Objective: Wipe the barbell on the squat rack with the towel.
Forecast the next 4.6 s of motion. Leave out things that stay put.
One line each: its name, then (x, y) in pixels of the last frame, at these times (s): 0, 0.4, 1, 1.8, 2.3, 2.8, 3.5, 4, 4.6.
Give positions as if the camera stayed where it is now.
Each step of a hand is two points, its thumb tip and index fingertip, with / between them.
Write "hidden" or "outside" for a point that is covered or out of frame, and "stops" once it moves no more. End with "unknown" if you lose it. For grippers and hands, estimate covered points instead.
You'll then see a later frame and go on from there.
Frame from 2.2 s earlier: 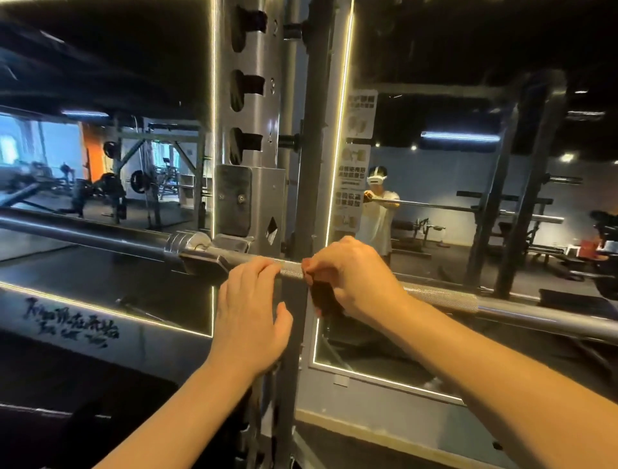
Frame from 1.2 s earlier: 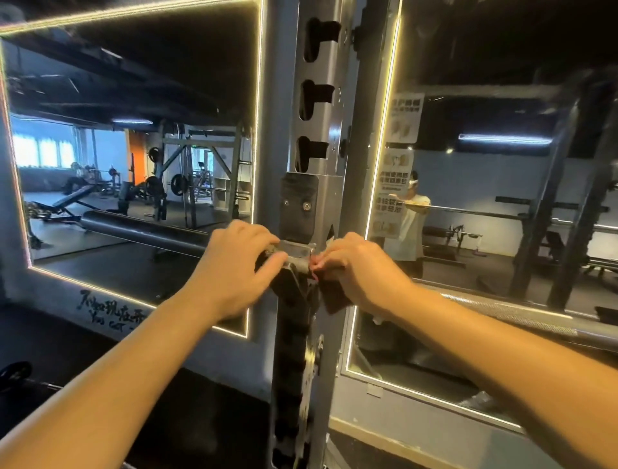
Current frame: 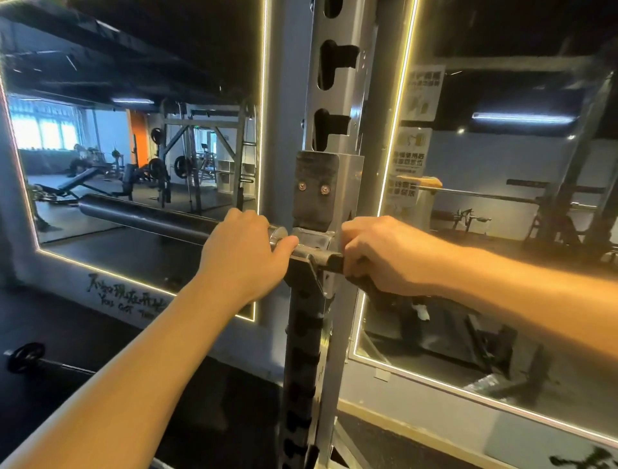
red-orange towel: (363, 278) (364, 278) (378, 277) (424, 284) (406, 280) (430, 291) outside outside outside
left hand: (294, 234)/(268, 247) (285, 230)/(271, 243) (272, 230)/(268, 230) (290, 231)/(271, 244) (285, 232)/(271, 245) (287, 237)/(262, 226) (475, 317)/(456, 272) (495, 326)/(478, 298) (505, 310)/(484, 297)
right hand: (353, 265)/(343, 269) (353, 259)/(339, 256) (361, 251)/(344, 253) (399, 283)/(381, 284) (389, 281)/(382, 268) (411, 290)/(402, 283) (579, 341)/(589, 308) (550, 328)/(555, 302) (554, 330)/(548, 324)

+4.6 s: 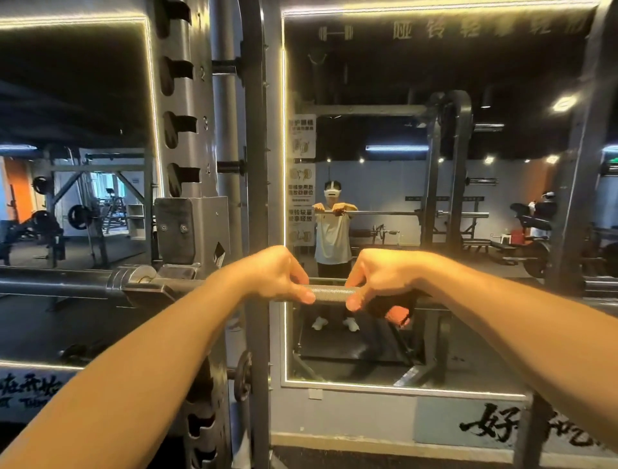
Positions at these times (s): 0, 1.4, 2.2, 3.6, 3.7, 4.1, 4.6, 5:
red-orange towel: (394, 306) (362, 292) (241, 298) (233, 288) (258, 289) (357, 297) (386, 299) (428, 303)
left hand: (316, 299)/(310, 293) (296, 302)/(291, 286) (191, 284)/(185, 266) (203, 297)/(197, 277) (219, 297)/(215, 279) (280, 300)/(277, 279) (331, 305)/(323, 287) (343, 314)/(333, 292)
right hand: (344, 307)/(347, 304) (369, 316)/(360, 301) (224, 286)/(221, 285) (253, 326)/(238, 313) (281, 328)/(265, 312) (365, 321)/(352, 305) (376, 294)/(375, 280) (365, 310)/(370, 291)

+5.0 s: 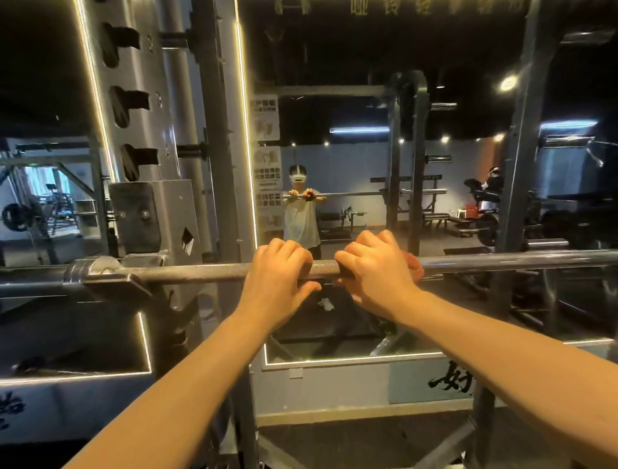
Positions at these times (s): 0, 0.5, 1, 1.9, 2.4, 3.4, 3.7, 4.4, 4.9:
red-orange towel: (396, 269) (371, 283) (371, 275) (307, 276) (280, 282) (228, 286) (206, 280) (193, 279) (204, 282)
left hand: (319, 287)/(308, 267) (320, 277)/(314, 264) (319, 267)/(311, 247) (252, 281)/(248, 268) (244, 279)/(241, 267) (175, 283)/(168, 263) (169, 284)/(154, 268) (135, 281)/(126, 273) (172, 269)/(157, 270)
right hand: (338, 281)/(343, 263) (333, 282)/(331, 270) (345, 267)/(342, 248) (294, 277)/(284, 270) (271, 286)/(259, 276) (214, 284)/(207, 273) (206, 293)/(195, 284) (199, 267)/(175, 266) (194, 275)/(187, 268)

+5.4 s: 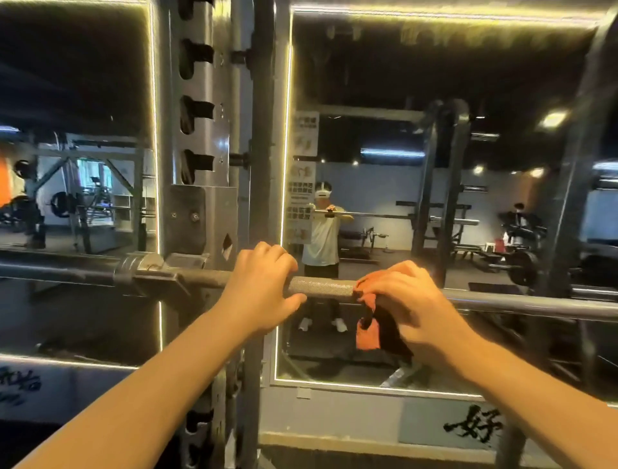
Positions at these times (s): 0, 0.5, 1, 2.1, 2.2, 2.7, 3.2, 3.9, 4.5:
red-orange towel: (376, 315) (432, 303) (383, 293) (375, 294) (362, 288) (382, 291) (357, 292) (342, 289) (256, 286)
left hand: (310, 292)/(299, 266) (334, 303)/(324, 283) (338, 300)/(327, 285) (318, 292)/(315, 278) (317, 292)/(314, 279) (316, 293)/(311, 281) (305, 292)/(301, 275) (260, 294)/(265, 279) (223, 274)/(217, 262)
right hand: (377, 300)/(362, 295) (362, 309)/(373, 280) (361, 310)/(365, 293) (370, 310)/(357, 285) (362, 308)/(348, 284) (392, 315)/(376, 290) (321, 303)/(313, 282) (308, 302)/(301, 282) (252, 277)/(243, 268)

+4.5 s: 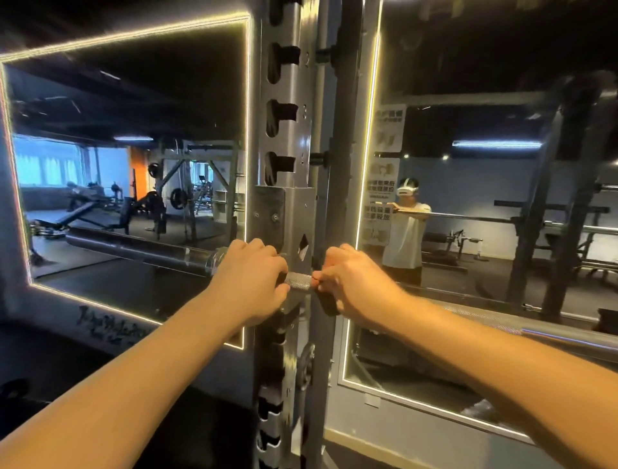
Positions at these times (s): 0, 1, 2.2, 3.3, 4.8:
red-orange towel: (326, 292) (327, 285) (339, 293) (408, 308) (517, 332)
left hand: (294, 276)/(290, 263) (264, 283)/(259, 259) (283, 284)/(273, 266) (312, 285)/(313, 270) (402, 319)/(398, 299)
right hand: (323, 283)/(315, 272) (329, 298)/(321, 284) (335, 300)/(326, 282) (375, 311)/(368, 292) (434, 329)/(436, 301)

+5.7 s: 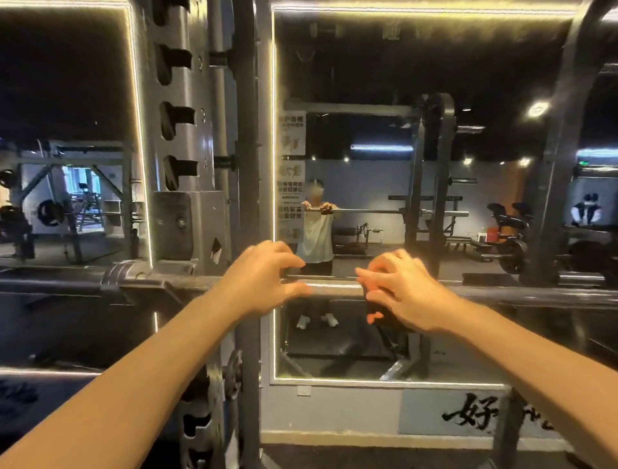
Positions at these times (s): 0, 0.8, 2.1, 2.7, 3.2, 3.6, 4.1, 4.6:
red-orange towel: (382, 293) (308, 282) (208, 287) (192, 287) (192, 287) (242, 292) (197, 288) (214, 280)
left hand: (307, 288)/(303, 264) (245, 291)/(244, 278) (169, 266)/(179, 270) (138, 273)/(157, 274) (124, 279)/(147, 271) (134, 292)/(147, 272) (127, 298)/(129, 269) (118, 305)/(127, 265)
right hand: (367, 292)/(356, 272) (314, 316)/(300, 287) (213, 310)/(200, 297) (199, 284)/(182, 282) (188, 278)/(167, 275) (238, 287)/(222, 279) (192, 278)/(176, 272) (216, 273)/(192, 272)

